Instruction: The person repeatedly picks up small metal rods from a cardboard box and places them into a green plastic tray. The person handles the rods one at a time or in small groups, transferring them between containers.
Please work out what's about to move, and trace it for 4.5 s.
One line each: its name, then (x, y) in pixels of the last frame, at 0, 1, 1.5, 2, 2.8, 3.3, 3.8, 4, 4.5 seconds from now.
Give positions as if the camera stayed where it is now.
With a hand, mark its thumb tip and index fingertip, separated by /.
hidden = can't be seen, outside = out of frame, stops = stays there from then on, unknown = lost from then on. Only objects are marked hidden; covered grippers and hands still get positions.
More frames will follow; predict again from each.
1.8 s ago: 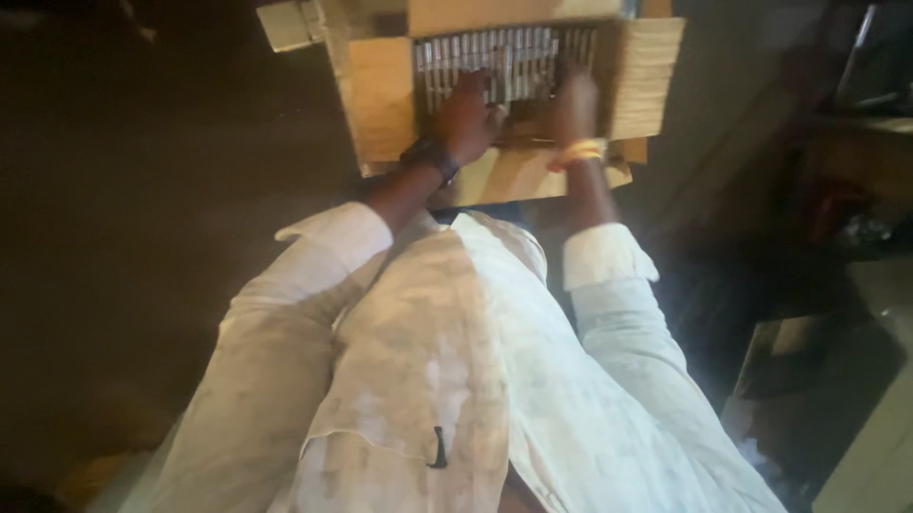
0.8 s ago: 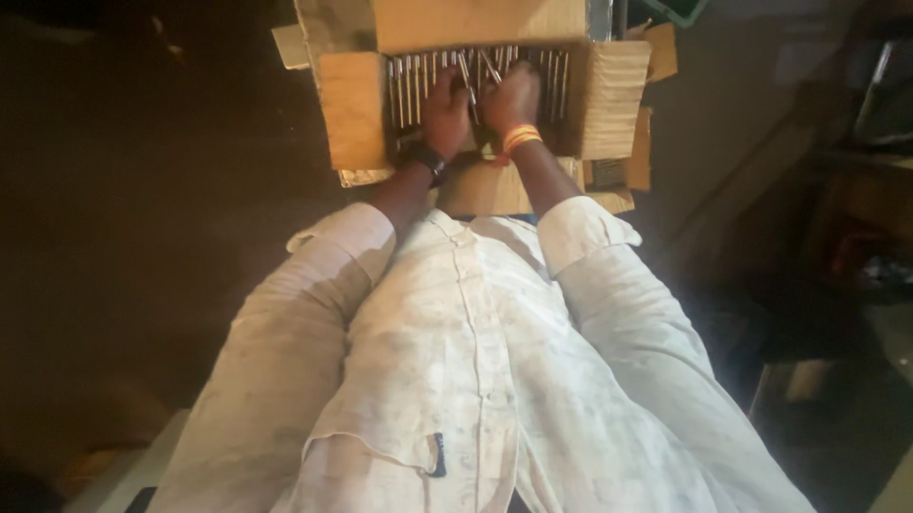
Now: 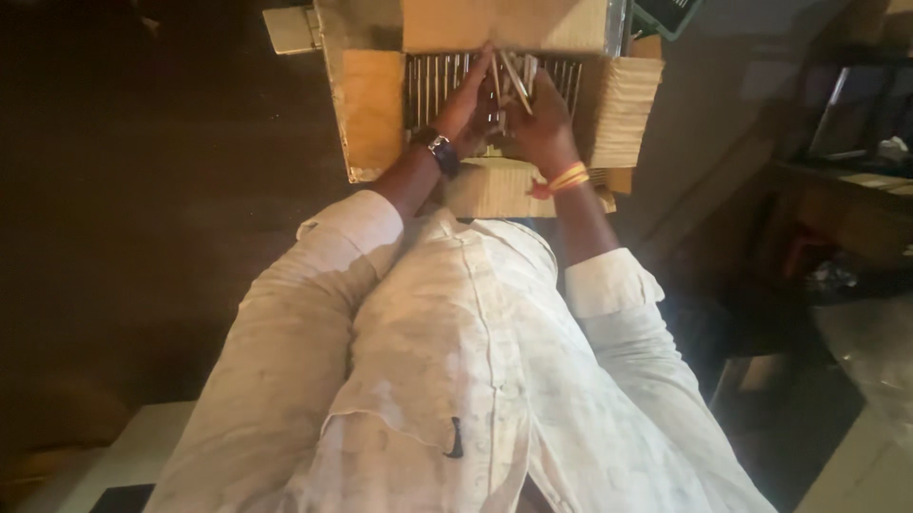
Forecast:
bunch of small metal rods: (506, 83) outside outside outside outside outside outside outside outside
left hand: (484, 56)/(500, 63) outside outside outside outside outside outside outside outside
right hand: (504, 100)/(512, 70) outside outside outside outside outside outside outside outside

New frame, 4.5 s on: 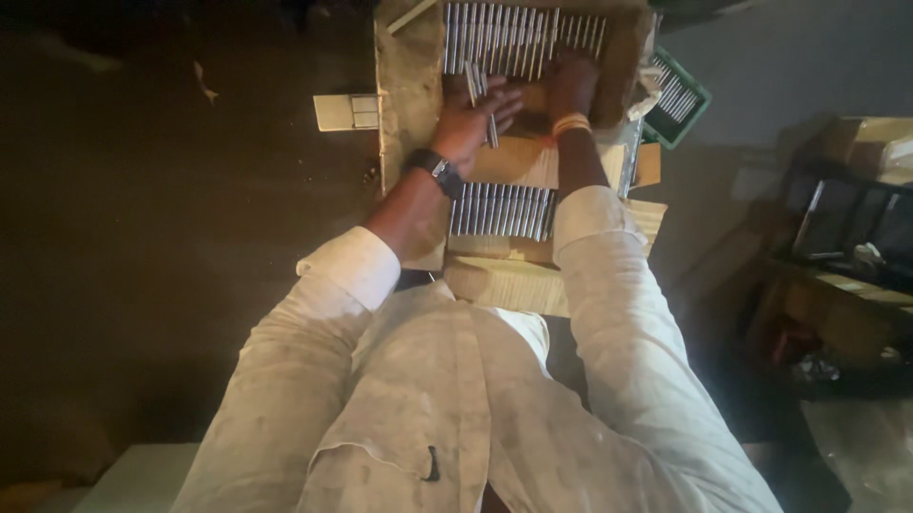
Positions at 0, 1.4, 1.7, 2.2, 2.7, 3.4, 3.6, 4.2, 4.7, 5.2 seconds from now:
bunch of small metal rods: (481, 100) (528, 85) (502, 81) (550, 79) hidden hidden hidden hidden hidden hidden
left hand: (500, 92)/(505, 81) (527, 82)/(528, 80) (503, 86)/(502, 70) (537, 95)/(542, 81) (469, 149)/(472, 131) (482, 235)/(458, 192) (476, 234)/(458, 190) (471, 240)/(458, 196) (470, 237)/(458, 196) (478, 211)/(471, 180)
right hand: (556, 62)/(555, 53) (518, 143)/(522, 119) (567, 75)/(566, 58) (554, 105)/(555, 94) (567, 64)/(580, 61) (482, 203)/(527, 198) (479, 200)/(521, 203) (472, 198)/(511, 202) (471, 193)/(508, 191) (498, 202)/(499, 197)

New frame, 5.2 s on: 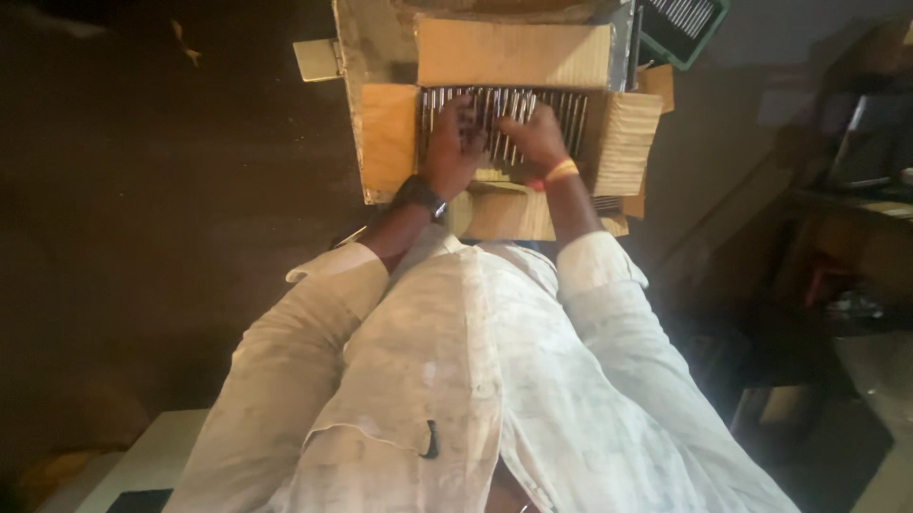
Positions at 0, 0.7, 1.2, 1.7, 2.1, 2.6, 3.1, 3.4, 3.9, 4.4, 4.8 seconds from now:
bunch of small metal rods: (516, 117) (483, 78) (460, 70) (493, 3) outside (477, 5) outside outside outside outside outside
left hand: (481, 134)/(470, 100) (488, 58)/(496, 66) (469, 57)/(475, 51) (506, 24)/outside outside outside outside outside outside outside outside
right hand: (502, 121)/(502, 116) (501, 81)/(498, 45) outside (510, 64)/(514, 21) (564, 12)/(560, 4) outside outside outside (542, 18)/outside outside (538, 14)/outside

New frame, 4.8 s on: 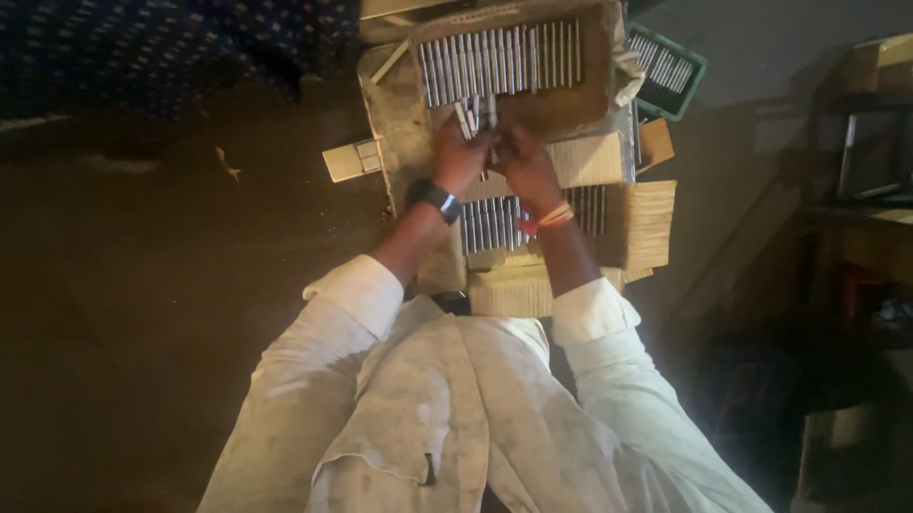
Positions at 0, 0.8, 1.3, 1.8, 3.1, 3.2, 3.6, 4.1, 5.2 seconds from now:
bunch of small metal rods: (475, 123) (461, 137) (476, 118) (460, 125) (486, 118) (479, 124) (476, 115) (500, 98) hidden
left hand: (488, 131)/(488, 111) (472, 120)/(470, 115) (481, 110)/(475, 104) (465, 123)/(468, 122) (495, 120)/(496, 113) (485, 122)/(486, 115) (485, 114)/(484, 121) (511, 107)/(507, 97) (460, 183)/(463, 165)
right hand: (500, 146)/(494, 126) (538, 98)/(542, 92) (529, 127)/(528, 107) (567, 78)/(599, 53) (566, 66)/(566, 65) (579, 50)/(579, 47) (565, 68)/(568, 71) (549, 69)/(559, 53) (526, 69)/(524, 53)

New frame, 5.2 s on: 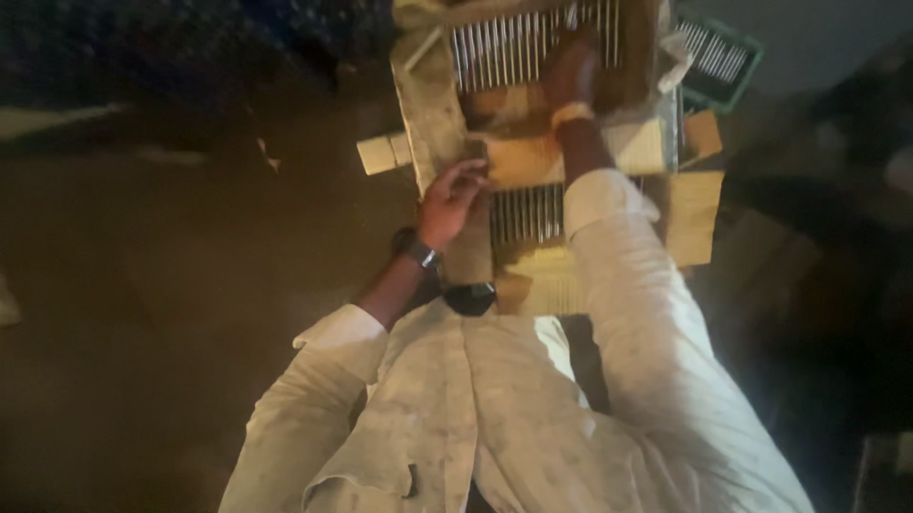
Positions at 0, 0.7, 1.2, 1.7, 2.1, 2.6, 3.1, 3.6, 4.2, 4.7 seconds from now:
bunch of small metal rods: hidden hidden hidden (476, 214) (494, 231) (476, 230) (469, 210) (452, 202) (472, 167) (453, 163)
left hand: (476, 179)/(480, 160) (479, 251)/(470, 229) (477, 241)/(475, 224) (474, 241)/(472, 230) (484, 226)/(484, 219) (470, 207)/(484, 209) (489, 214)/(476, 197) (467, 196)/(464, 187) (485, 177)/(479, 157) (472, 159)/(469, 153)
right hand: (553, 55)/(552, 38) (498, 223)/(516, 205) (477, 223)/(507, 209) (464, 228)/(489, 217) (491, 232)/(508, 219) (481, 239)/(484, 213) (484, 244)/(486, 211) (554, 88)/(555, 71) (504, 179)/(499, 164) (532, 85)/(537, 73)

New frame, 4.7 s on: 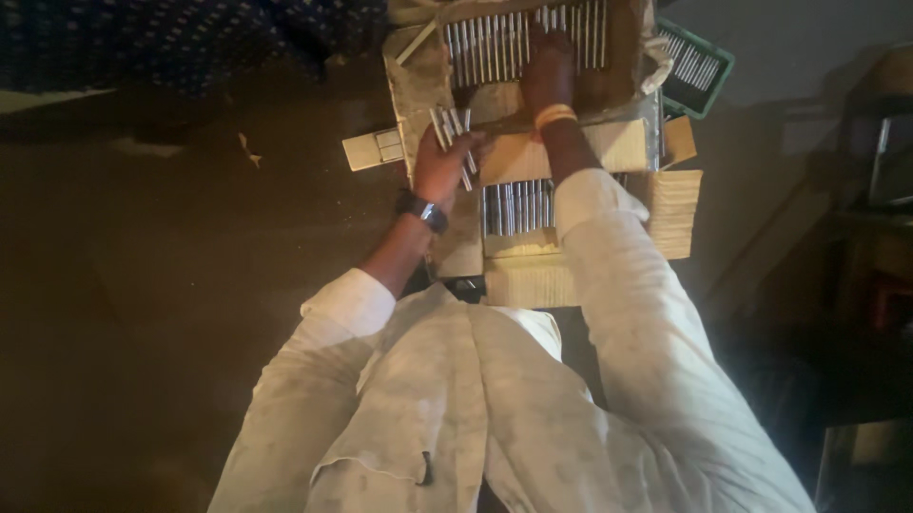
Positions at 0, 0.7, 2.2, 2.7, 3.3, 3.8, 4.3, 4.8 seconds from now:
bunch of small metal rods: (454, 140) (497, 118) (465, 95) (470, 104) (459, 111) (467, 90) (459, 102) (461, 78)
left hand: (473, 135)/(470, 130) (511, 120)/(509, 104) (487, 96)/(476, 85) (486, 110)/(489, 98) (473, 101)/(474, 91) (478, 74)/(463, 72) (468, 98)/(471, 90) (480, 89)/(477, 71)
right hand: (530, 73)/(536, 62) (521, 112)/(513, 105) (514, 108)/(508, 98) (510, 106)/(506, 89) (515, 67)/(525, 35) (495, 146)/(496, 110) (510, 75)/(513, 47) (506, 59)/(517, 35)

